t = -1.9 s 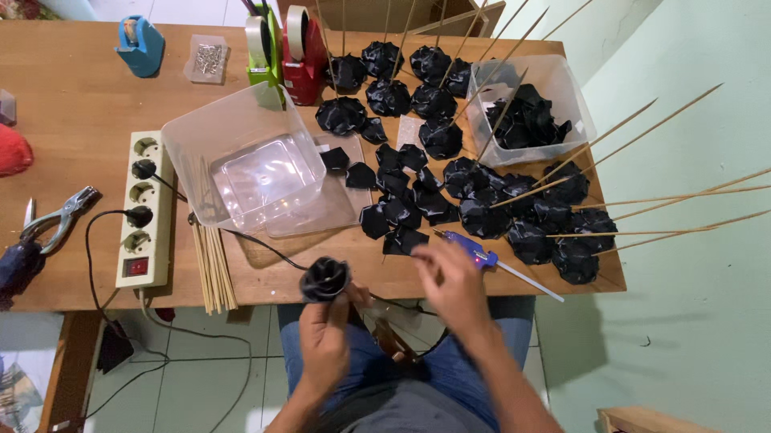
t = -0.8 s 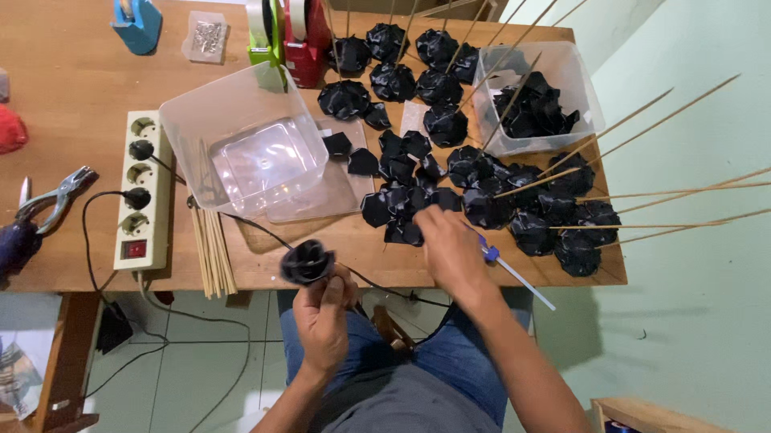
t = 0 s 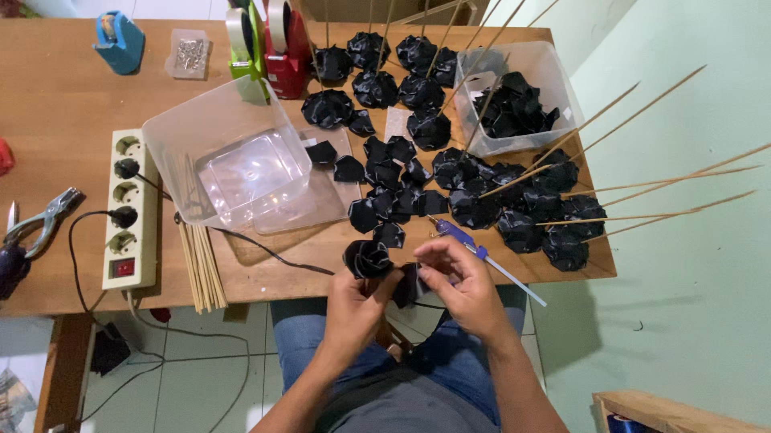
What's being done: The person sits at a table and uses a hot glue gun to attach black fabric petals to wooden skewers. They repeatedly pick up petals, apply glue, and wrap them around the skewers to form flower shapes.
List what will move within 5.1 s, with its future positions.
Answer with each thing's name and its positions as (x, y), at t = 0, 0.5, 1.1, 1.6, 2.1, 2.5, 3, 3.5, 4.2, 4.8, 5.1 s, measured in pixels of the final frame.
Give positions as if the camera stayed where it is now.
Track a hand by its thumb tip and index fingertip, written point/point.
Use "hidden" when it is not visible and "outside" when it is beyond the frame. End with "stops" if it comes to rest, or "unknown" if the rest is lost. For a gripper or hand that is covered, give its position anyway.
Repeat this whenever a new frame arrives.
black fabric rose on a wooden skewer: (367, 259) (353, 256) (354, 245) (363, 248) (367, 249) (350, 245) (347, 245) (349, 248) (357, 253) (369, 257) (410, 290)
blue hot glue gun with orange trigger: (460, 238) (469, 252) (497, 289) (451, 328) (445, 325) (447, 327) (450, 327) (462, 315) (462, 313) (459, 262) (455, 248)
black fabric petal: (407, 284) (406, 286) (402, 288) (408, 288) (405, 287) (400, 284) (398, 284) (398, 288) (401, 292) (405, 303) (414, 340)
left hand: (403, 272)/(393, 289) (387, 279)/(391, 278) (389, 273)/(394, 275) (395, 279)/(401, 278) (397, 282)/(401, 281) (387, 276)/(395, 277) (386, 276)/(392, 276) (387, 278)/(395, 278) (392, 282)/(397, 283) (394, 297)/(398, 292) (416, 328)/(408, 332)
right hand: (422, 269)/(419, 251) (456, 274)/(482, 295) (477, 310)/(466, 300) (439, 336)/(439, 335) (430, 331)/(439, 336) (433, 330)/(442, 340) (437, 328)/(445, 340) (450, 318)/(458, 336) (450, 314)/(463, 336) (467, 277)/(466, 269) (457, 297)/(457, 280)

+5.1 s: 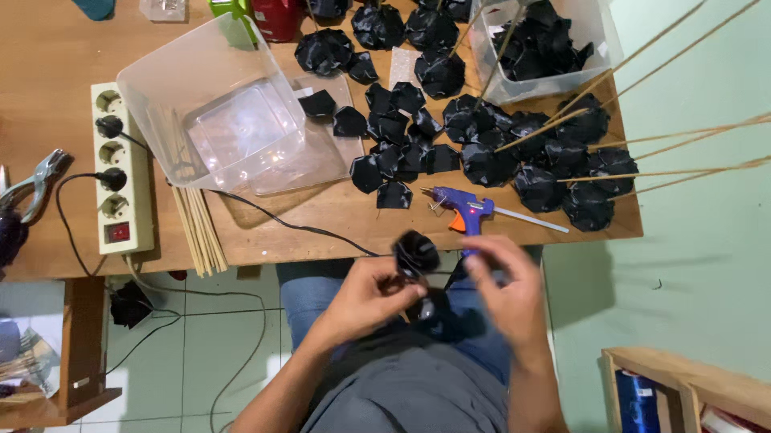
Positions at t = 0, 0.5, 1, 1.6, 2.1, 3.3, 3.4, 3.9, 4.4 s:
black fabric rose on a wooden skewer: (416, 254) (725, 317) (559, 323) (503, 305) (491, 293) (479, 288) (476, 288) (460, 289) (465, 315)
black fabric petal: (419, 306) (427, 303) (479, 278) (508, 283) hidden hidden hidden hidden hidden
left hand: (422, 293)/(414, 298) (427, 281)/(428, 285) (462, 263)/(460, 268) (484, 282)/(485, 286) (486, 308)/(492, 243) (473, 300)/(473, 298) (475, 299)/(470, 295) (470, 310)/(458, 298) (465, 306)/(478, 295)
right hand: (466, 261)/(467, 243) (654, 326)/(629, 299) (571, 310)/(550, 299) (508, 299)/(514, 297) (503, 301)/(503, 307) (488, 303)/(490, 310) (487, 303)/(486, 306) (485, 300)/(480, 300) (491, 297)/(482, 296)

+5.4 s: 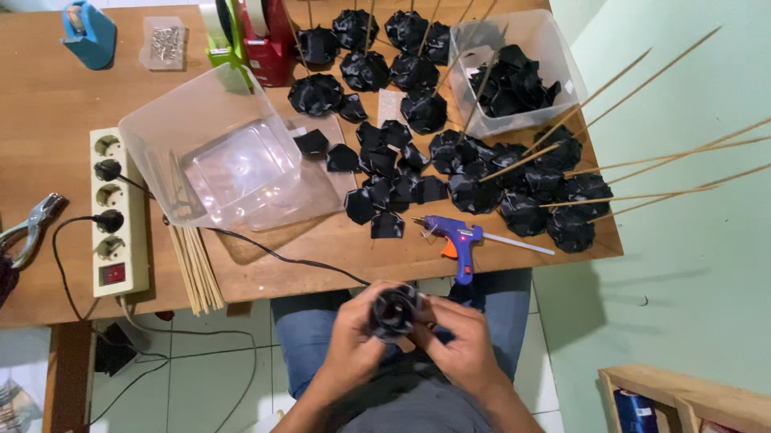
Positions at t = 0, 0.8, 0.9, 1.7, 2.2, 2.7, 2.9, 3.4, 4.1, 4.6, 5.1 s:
black fabric rose on a wooden skewer: (395, 312) (294, 270) (291, 262) (354, 149) (352, 162) (353, 221) (355, 219) (368, 220) (383, 232) (369, 229) (372, 231)
blue hot glue gun with orange trigger: (458, 235) (458, 235) (458, 235) (458, 235) (458, 235) (460, 233) (460, 238) (493, 287) (457, 323) (463, 327) (480, 314)
black fabric petal: hidden (384, 153) (397, 148) (406, 188) (406, 211) (403, 262) (407, 267) (413, 282) (419, 285) (410, 283) (410, 286)
left hand: (409, 324)/(417, 310) (316, 288)/(329, 289) (319, 282)/(330, 278) (388, 183)/(387, 169) (408, 202)/(403, 202) (388, 251)/(399, 248) (390, 257)/(396, 263) (398, 271)/(405, 273) (406, 275)/(412, 272) (396, 271)/(404, 268) (398, 274)/(406, 273)
right hand: (410, 322)/(412, 319) (386, 146)/(383, 149) (399, 145)/(397, 143) (412, 178)/(411, 174) (424, 194)/(423, 183) (459, 256)/(479, 276) (459, 265)/(471, 263) (481, 300)/(465, 291) (444, 328)/(451, 330) (451, 333)/(463, 339) (470, 315)/(484, 335)

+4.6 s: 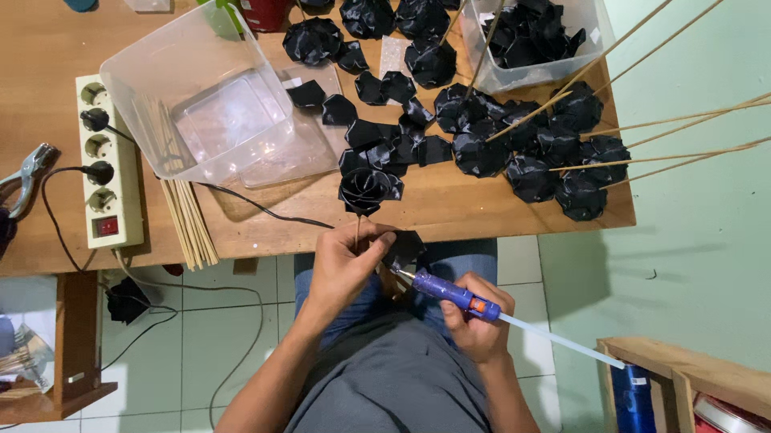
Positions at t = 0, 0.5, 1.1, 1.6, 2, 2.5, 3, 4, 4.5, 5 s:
black fabric rose on a wooden skewer: (363, 191) (366, 193) (387, 200) (447, 249) (681, 278) (540, 313) (489, 317) (453, 317) (453, 298) (448, 296)
blue hot glue gun with orange trigger: (457, 296) (476, 283) (478, 232) (465, 204) stops
black fabric petal: (405, 249) (404, 252) (413, 272) (433, 317) (444, 310) (452, 267) (467, 280) hidden hidden hidden
left hand: (391, 236)/(398, 233) (392, 240)/(400, 238) (403, 260)/(409, 257) (429, 299)/(431, 301) (434, 291)/(442, 294) (432, 250)/(431, 258) (451, 272)/(443, 276) (437, 312)/(467, 314) (446, 294)/(451, 301) (454, 292)/(466, 286)
right hand: (444, 302)/(457, 308) (465, 284)/(479, 305) (479, 243)/(474, 243) (456, 266)/(447, 251) (599, 287)/(595, 282) (528, 299)/(530, 286) (493, 304)/(489, 294) (482, 297)/(472, 296) (491, 288)/(479, 286) (492, 291)/(476, 287)

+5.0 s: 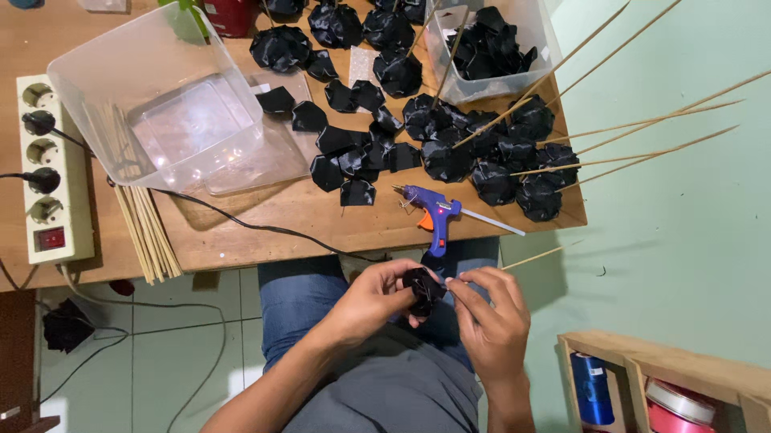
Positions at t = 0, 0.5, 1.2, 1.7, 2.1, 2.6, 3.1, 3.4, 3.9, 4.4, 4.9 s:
black fabric rose on a wooden skewer: (422, 292) (421, 299) (423, 317) (426, 325) (431, 324) (445, 303) (445, 306) (426, 306) (397, 276) (419, 264) (357, 258)
left hand: (427, 288)/(438, 282) (405, 295)/(437, 283) (412, 307)/(433, 300) (422, 305)/(431, 305) (425, 306)/(437, 304) (389, 255)/(391, 275) (437, 300)/(448, 279) (435, 304)/(438, 297) (374, 284)/(386, 268) (363, 267)/(366, 273) (355, 265)/(364, 262)
right hand: (463, 285)/(449, 282) (458, 292)/(447, 288) (453, 302)/(445, 301) (457, 305)/(447, 303) (455, 304)/(447, 302) (469, 293)/(461, 292) (440, 299)/(438, 294) (427, 300)/(424, 308) (386, 291)/(390, 282) (403, 274)/(397, 271) (370, 266)/(365, 253)

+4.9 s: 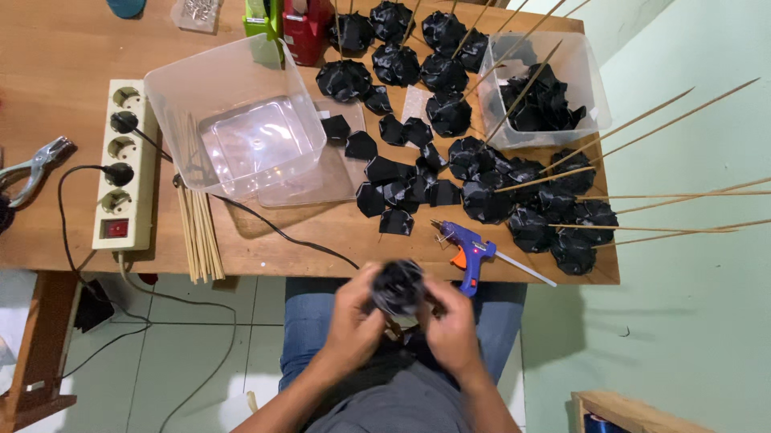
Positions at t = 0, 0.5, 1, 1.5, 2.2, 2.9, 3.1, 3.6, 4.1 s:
black fabric rose on a wooden skewer: (398, 289) (310, 236) (316, 216) (377, 216) (392, 222) (391, 228) (394, 232) (386, 231) (388, 232)
blue hot glue gun with orange trigger: (470, 245) (470, 245) (470, 245) (470, 245) (470, 260) (474, 331) (464, 330) (470, 331) (490, 313)
black fabric petal: (370, 200) (363, 194) (385, 217) (406, 261) (422, 272) (422, 281) stops
left hand: (396, 296)/(405, 294) (328, 262)/(338, 258) (350, 241)/(351, 235) (391, 254)/(402, 244) (409, 262)/(414, 261) (407, 274)/(411, 273) (408, 279)/(415, 277) (402, 275)/(409, 274) (401, 280)/(408, 271)
right hand: (409, 299)/(403, 284) (376, 203)/(354, 177) (381, 204)/(370, 198) (420, 255)/(416, 244) (469, 289)/(475, 287) (462, 335)/(455, 336) (453, 335)/(455, 337) (458, 334)/(469, 348) (478, 318)/(485, 333)

